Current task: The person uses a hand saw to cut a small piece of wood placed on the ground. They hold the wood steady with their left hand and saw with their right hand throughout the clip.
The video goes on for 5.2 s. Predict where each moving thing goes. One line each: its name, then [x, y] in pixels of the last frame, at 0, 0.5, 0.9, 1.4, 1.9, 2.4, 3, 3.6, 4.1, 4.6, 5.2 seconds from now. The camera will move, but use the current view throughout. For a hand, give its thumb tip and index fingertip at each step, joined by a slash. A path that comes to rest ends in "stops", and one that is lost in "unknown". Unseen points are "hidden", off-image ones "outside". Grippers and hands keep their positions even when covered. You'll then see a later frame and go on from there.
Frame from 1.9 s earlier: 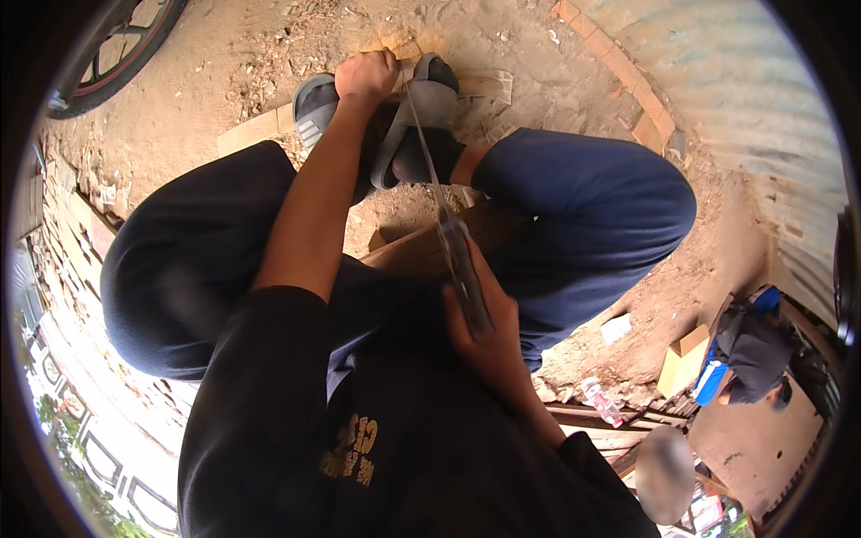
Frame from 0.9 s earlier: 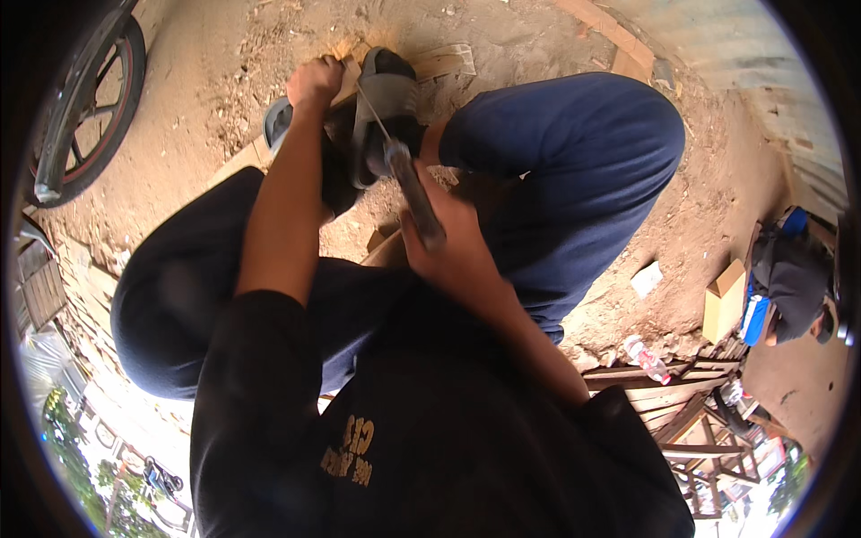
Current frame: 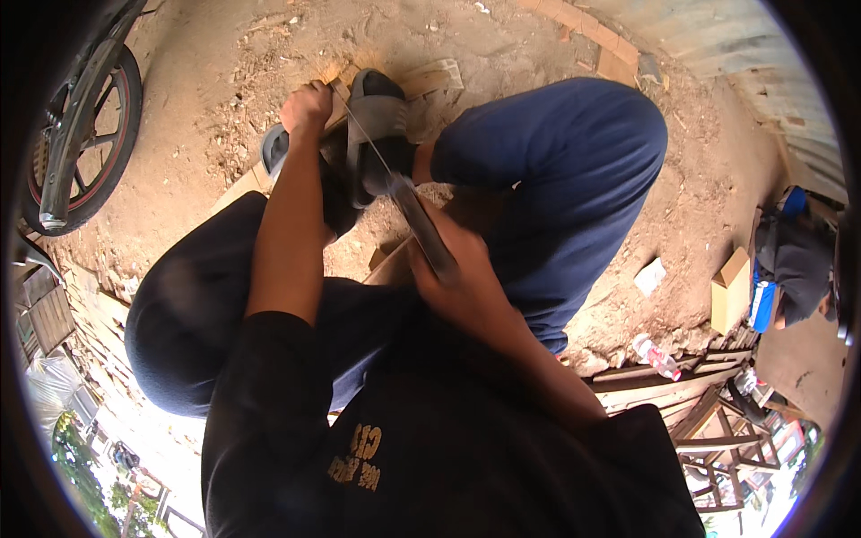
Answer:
hand saw with dark handle: [397, 180] [389, 179] [403, 207] [395, 179] [392, 156] [407, 199] [404, 198] [392, 160] [415, 204] [387, 158] [391, 157]
small wood block: [324, 108] [326, 105] [320, 105] [315, 109] [318, 109] [307, 107] [312, 108] [325, 104] stops
left hand: [314, 79]/[308, 94] [317, 80]/[310, 96] [317, 76]/[307, 89] [311, 75]/[300, 89] [310, 80]/[298, 92] [302, 75]/[289, 89] [307, 77]/[298, 93] [316, 75]/[309, 91] [318, 84]/[311, 94] [321, 88]/[314, 92] [307, 81]/[307, 98]
right hand: [419, 254]/[416, 199] [416, 254]/[415, 199] [419, 266]/[421, 203] [415, 257]/[417, 196] [408, 248]/[412, 186] [423, 270]/[420, 211] [424, 260]/[422, 199] [427, 242]/[420, 174] [442, 268]/[434, 205] [433, 229]/[417, 182] [431, 226]/[419, 179]

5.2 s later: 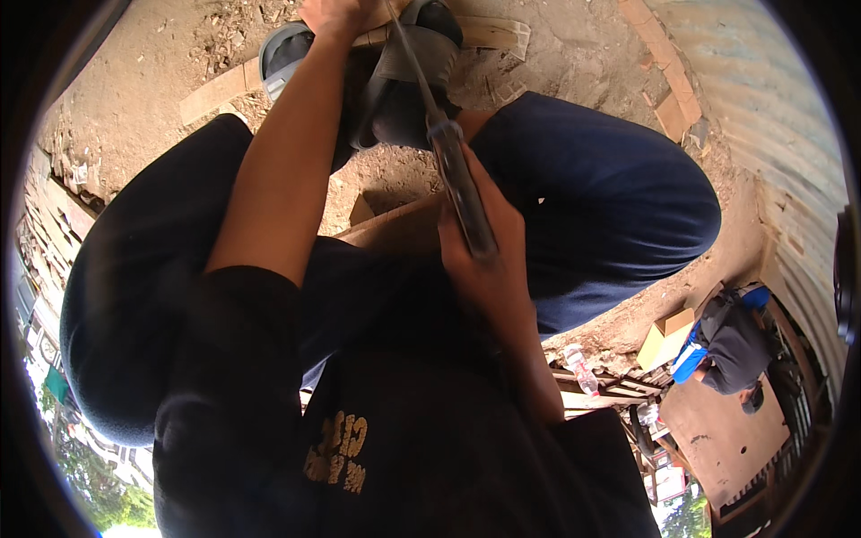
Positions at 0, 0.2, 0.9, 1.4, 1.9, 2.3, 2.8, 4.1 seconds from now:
hand saw with dark handle: [440, 124] [463, 181] [461, 171] [433, 74] [445, 109] [452, 141] [449, 128] [437, 184]
right hand: [458, 227]/[463, 164] [471, 251]/[478, 183] [477, 244]/[474, 178] [451, 183]/[451, 119] [462, 182]/[462, 119] [468, 200]/[469, 139] [470, 198]/[473, 136] [451, 256]/[463, 194]

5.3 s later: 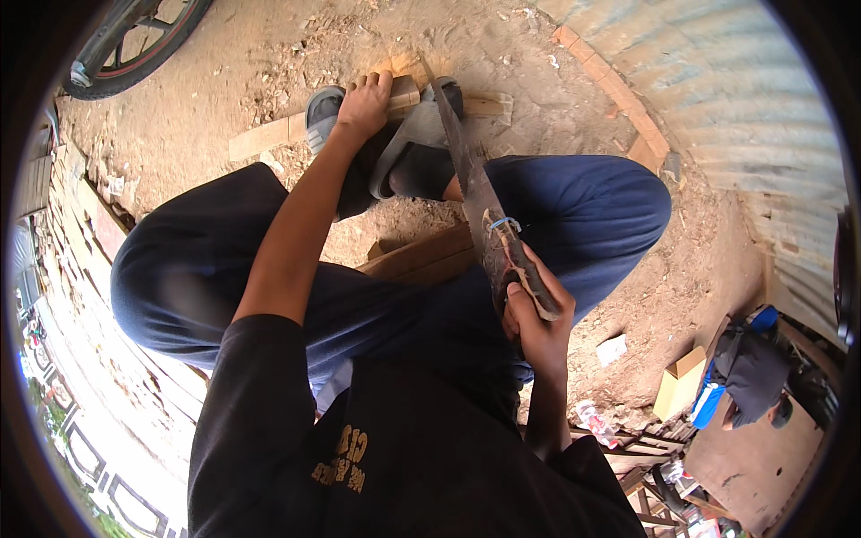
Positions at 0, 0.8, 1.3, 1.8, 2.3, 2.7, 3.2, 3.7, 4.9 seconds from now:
hand saw with dark handle: [491, 219] [467, 195] [450, 187] [445, 192] [458, 215] [448, 201] [444, 200] [457, 223] [471, 252]
right hand: [512, 287]/[519, 246] [478, 256]/[489, 219] [461, 250]/[475, 205] [453, 257]/[466, 208] [465, 277]/[481, 225] [453, 272]/[474, 216] [453, 272]/[470, 215] [470, 290]/[482, 229] [481, 318]/[492, 257]

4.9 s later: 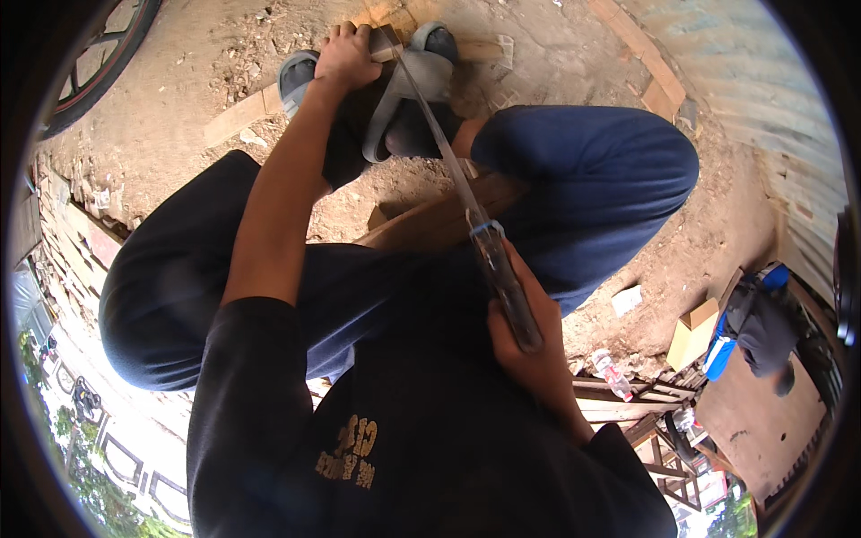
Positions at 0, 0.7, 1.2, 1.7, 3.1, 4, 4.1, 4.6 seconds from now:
hand saw with dark handle: [480, 223] [467, 200] [486, 231] [458, 186] [412, 61] [410, 57] [401, 49] [398, 39]
left hand: [372, 62]/[364, 32] [371, 60]/[360, 32] [373, 60]/[361, 32] [373, 61]/[361, 33] [390, 69]/[365, 36] [388, 69]/[369, 38] [387, 68]/[368, 38] [392, 60]/[366, 36]
right hand: [495, 296]/[504, 229] [488, 288]/[498, 215] [501, 303]/[512, 233] [486, 279]/[494, 210] [429, 116]/[429, 75] [422, 107]/[424, 70] [415, 103]/[417, 64] [406, 88]/[404, 53]

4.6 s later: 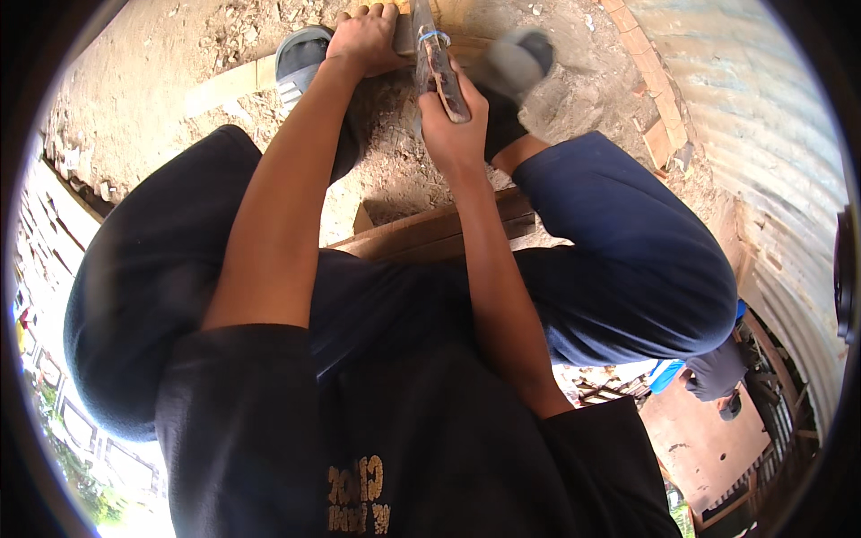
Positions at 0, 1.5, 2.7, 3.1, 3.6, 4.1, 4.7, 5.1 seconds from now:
hand saw with dark handle: [429, 38] [429, 47] [426, 51] [427, 59] [430, 56] [426, 45] [427, 43] [428, 39]
right hand: [425, 95]/[432, 54] [429, 110]/[445, 58] [423, 127]/[442, 71] [424, 130]/[443, 74] [426, 125]/[445, 70] [423, 118]/[442, 64] stops

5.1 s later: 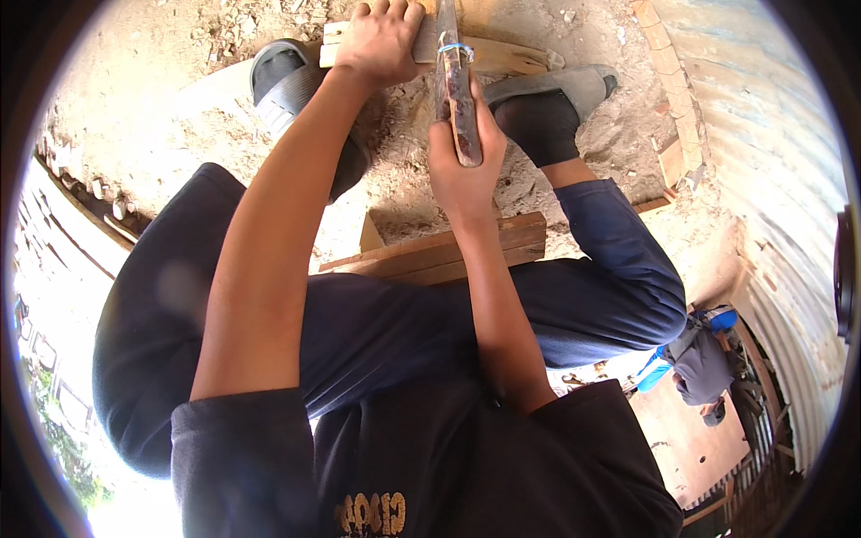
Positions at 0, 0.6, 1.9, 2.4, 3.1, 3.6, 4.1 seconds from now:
hand saw with dark handle: [452, 48] [449, 77] [449, 106] [450, 45] [456, 48] [447, 96] [448, 88]
left hand: [424, 61]/[410, 14] [424, 59]/[409, 13] [421, 58]/[410, 17] [423, 59]/[410, 16] [427, 59]/[413, 12] [425, 59]/[412, 14] [403, 2]/[385, 11]
right hand: [443, 140]/[462, 81] [440, 155]/[465, 94] [442, 173]/[466, 113] [438, 144]/[463, 86] [443, 140]/[463, 84] [442, 162]/[468, 102] [441, 170]/[463, 113]

